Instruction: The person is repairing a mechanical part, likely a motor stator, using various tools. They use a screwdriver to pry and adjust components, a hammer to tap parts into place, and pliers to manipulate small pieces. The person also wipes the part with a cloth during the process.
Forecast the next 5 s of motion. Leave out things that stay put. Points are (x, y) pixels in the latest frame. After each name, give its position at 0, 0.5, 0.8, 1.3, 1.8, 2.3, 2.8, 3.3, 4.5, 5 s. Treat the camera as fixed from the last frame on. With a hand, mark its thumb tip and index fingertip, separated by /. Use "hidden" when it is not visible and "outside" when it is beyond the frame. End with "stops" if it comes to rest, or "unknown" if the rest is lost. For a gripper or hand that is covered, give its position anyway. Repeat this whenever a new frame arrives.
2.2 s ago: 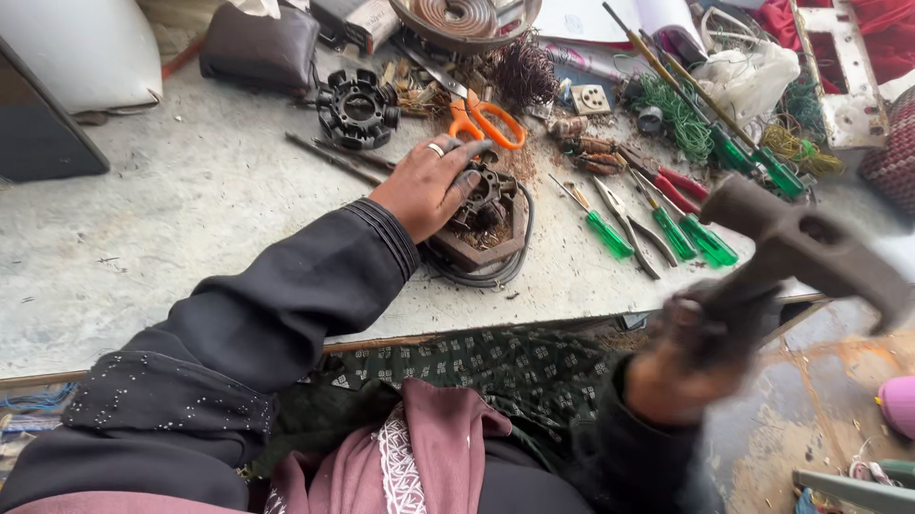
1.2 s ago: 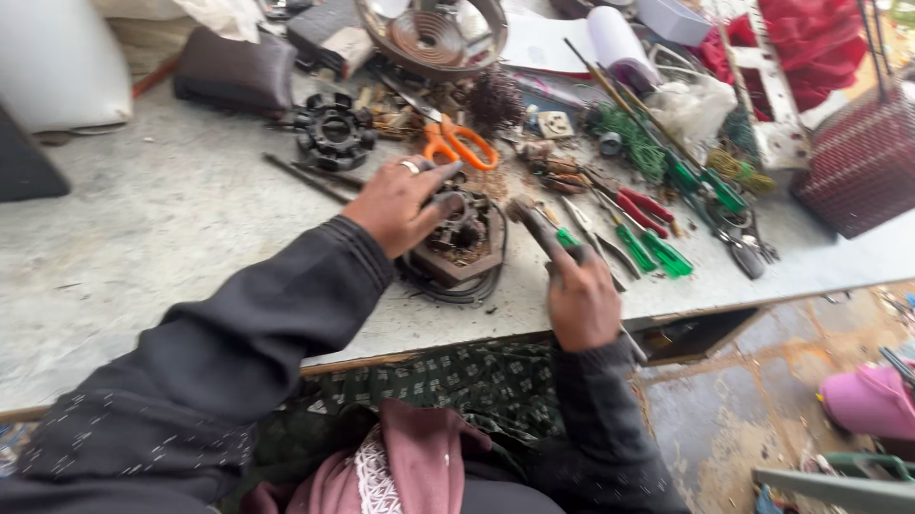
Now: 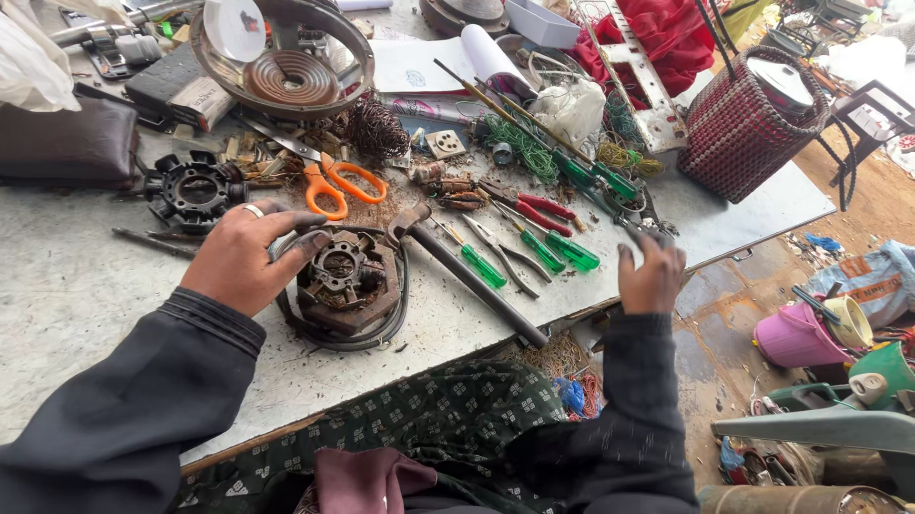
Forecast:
long green-handled screwdriver with yellow-sleeved shaft: (522, 131) (522, 131) (522, 131) (537, 142) (606, 144) (526, 380) (501, 431) (498, 435) (332, 300) (243, 197)
worn metal motor stator: (340, 268) (347, 268) (344, 266) (358, 273) (360, 267) (326, 283) (317, 292) (315, 295) (393, 310) (356, 306)
left hand: (316, 247)/(314, 219) (312, 247)/(307, 220) (307, 250)/(305, 218) (310, 251)/(300, 222) (314, 246)/(312, 220) (329, 243)/(327, 223) (333, 244)/(335, 223) (335, 244)/(335, 227) (440, 272)/(314, 142) (344, 154)/outside
right hand: (620, 248)/(630, 228) (614, 198)/(621, 171) (606, 202)/(620, 180) (569, 199)/(584, 182) (615, 212)/(634, 190) (669, 362)/(685, 326) (687, 381)/(699, 345) (699, 328)/(721, 288) (406, 260)/(381, 215) (351, 286)/(344, 230)

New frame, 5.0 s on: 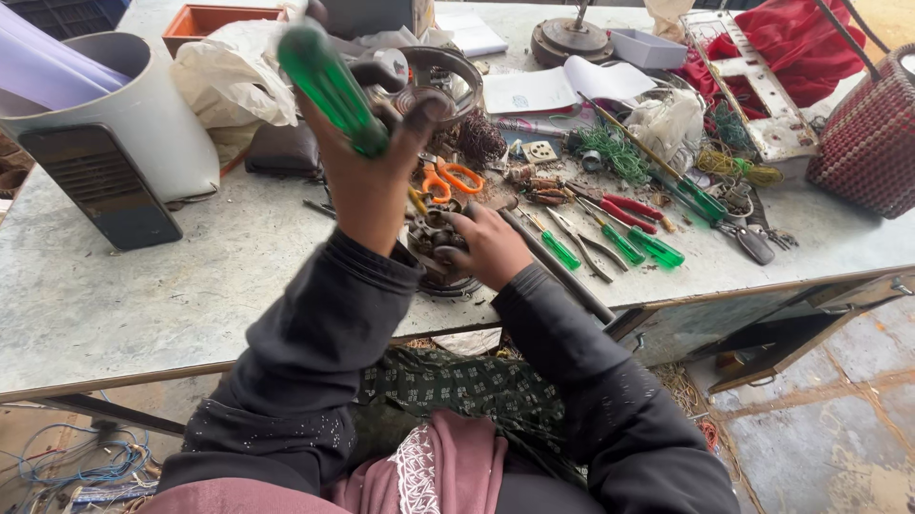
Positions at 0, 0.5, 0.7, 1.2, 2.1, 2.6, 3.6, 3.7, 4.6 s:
claw hammer with dark handle: (550, 261) (550, 261) (550, 261) (550, 261) (538, 256) (595, 215) hidden hidden hidden
long green-handled screwdriver with yellow-sleeved shaft: (379, 150) (318, 173) (296, 186) (336, 193) (414, 119) (455, 80) (466, 102) (464, 104) (471, 123)
left hand: (433, 108)/(311, 33) (277, 99)/(263, 59) (220, 115)/(222, 76) (299, 148)/(282, 104) (458, 58)/(452, 53) (512, 39)/(492, 65) (513, 56)/(498, 56) (511, 56)/(499, 63) (511, 70)/(499, 78)
right hand: (447, 256)/(446, 212) (439, 266)/(412, 194) (447, 260)/(407, 191) (432, 260)/(450, 186) (550, 285)/(559, 248) (596, 258)/(600, 229) (812, 175)/(827, 124) (826, 164)/(839, 114) (816, 195)/(816, 161)

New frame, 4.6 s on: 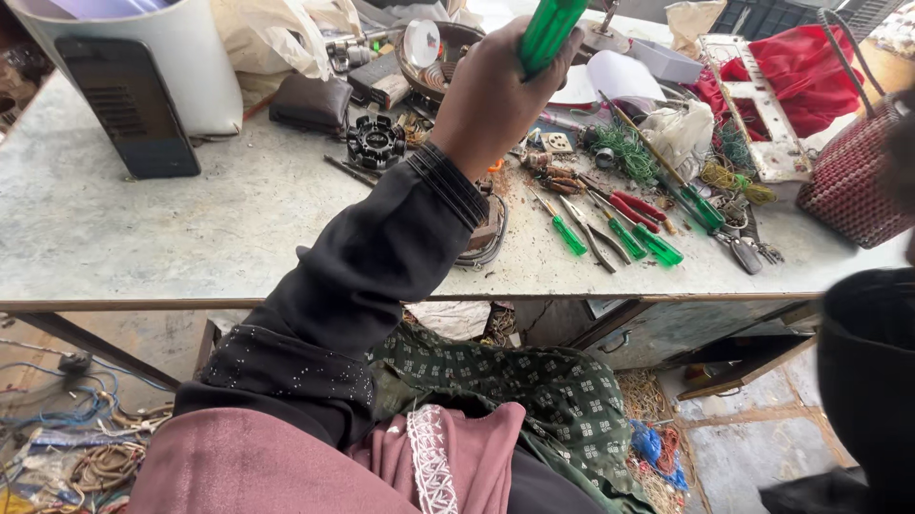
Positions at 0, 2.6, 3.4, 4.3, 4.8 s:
long green-handled screwdriver with yellow-sleeved shaft: (526, 89) (327, 289) (319, 261) (321, 227) (386, 183)
left hand: (577, 40)/(560, 48) (262, 241)/(251, 280) (212, 225)/(260, 239) (163, 246)/(275, 181) (343, 178)/(383, 138)
right hand: (832, 195)/(835, 166) (469, 221)/(476, 183) (486, 219)/(496, 183) (491, 222)/(509, 194) (490, 223)/(506, 196)

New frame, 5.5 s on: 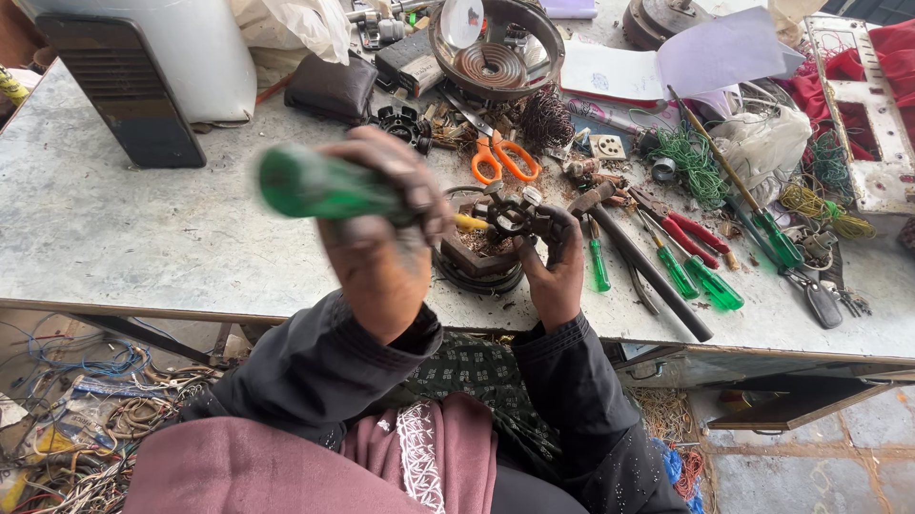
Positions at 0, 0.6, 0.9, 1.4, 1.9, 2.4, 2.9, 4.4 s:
long green-handled screwdriver with yellow-sleeved shaft: (400, 206) (399, 200) (419, 236) (404, 237) stops
worn metal motor stator: (513, 213) (533, 208) (532, 212) (521, 205) (518, 199) (516, 203) stops
left hand: (361, 240)/(398, 178) (455, 237)/(444, 195) (472, 295)/(469, 249) (489, 223)/(489, 207) (482, 205)/(477, 203) (489, 218)/(475, 208) (489, 229)/(474, 208) (477, 209)/(473, 207)
right hand: (518, 242)/(543, 212) (551, 226)/(561, 214) (553, 225)/(564, 213) (550, 224)/(557, 208) (547, 225)/(559, 208) (540, 232)/(558, 216) stops

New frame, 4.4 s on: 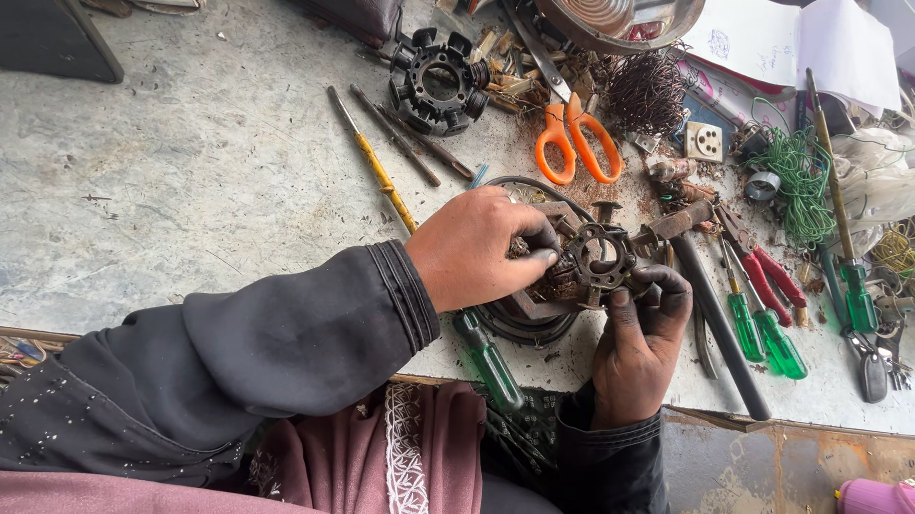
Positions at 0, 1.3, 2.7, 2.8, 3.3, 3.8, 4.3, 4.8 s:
worn metal motor stator: (598, 256) (595, 265) (563, 203) (562, 209) (554, 211) (552, 204) (561, 205) (633, 170)
left hand: (552, 259)/(543, 246) (547, 273)/(534, 246) (562, 198)/(561, 183) (565, 204)/(562, 188) (559, 212)/(542, 197) (559, 234)/(544, 196) (561, 229)/(548, 197) (554, 185)/(538, 126)
right hand: (618, 293)/(647, 274) (607, 305)/(642, 293) (641, 202)/(618, 165) (630, 207)/(610, 170) (588, 208)/(593, 174) (593, 206)/(592, 164) (578, 223)/(586, 167) (608, 189)/(666, 159)

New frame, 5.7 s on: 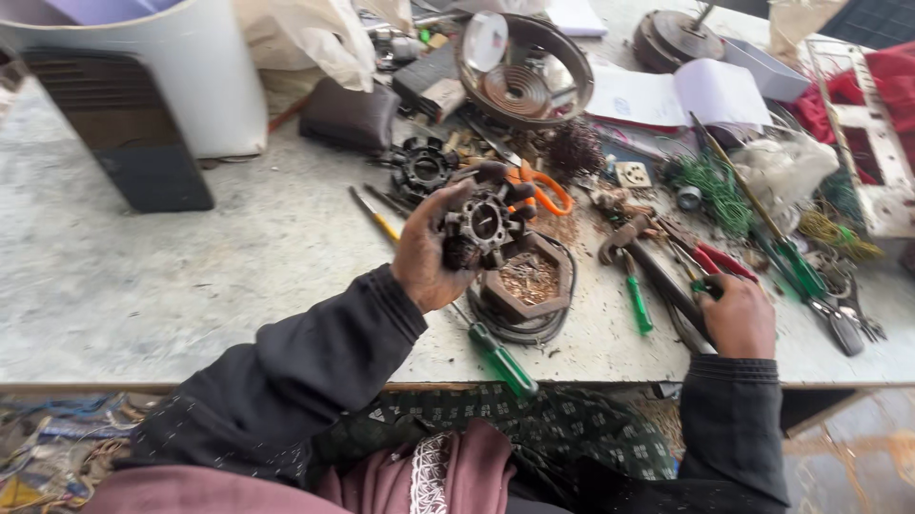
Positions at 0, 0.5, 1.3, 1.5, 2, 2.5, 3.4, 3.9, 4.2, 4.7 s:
worn metal motor stator: (483, 221) (472, 302) (460, 486) (446, 500) (456, 482) (455, 491) (397, 456) outside (480, 488) (482, 500)
short green-handled screwdriver: (698, 280) (591, 398) outside outside outside outside outside (512, 462) (572, 455) (584, 461)
left hand: (462, 182)/(498, 177) (454, 240)/(490, 260) (481, 456)/(500, 425) (432, 473)/(457, 450) (458, 471)/(481, 439) (456, 465)/(472, 455) (333, 424)/(376, 420) outside/(415, 453) outside/(418, 436) outside/(456, 425)
right hand: (702, 294)/(714, 281) (612, 442)/(600, 389) outside outside outside outside outside/(512, 502) outside/(505, 460) (523, 485)/(553, 457) (539, 488)/(567, 474)

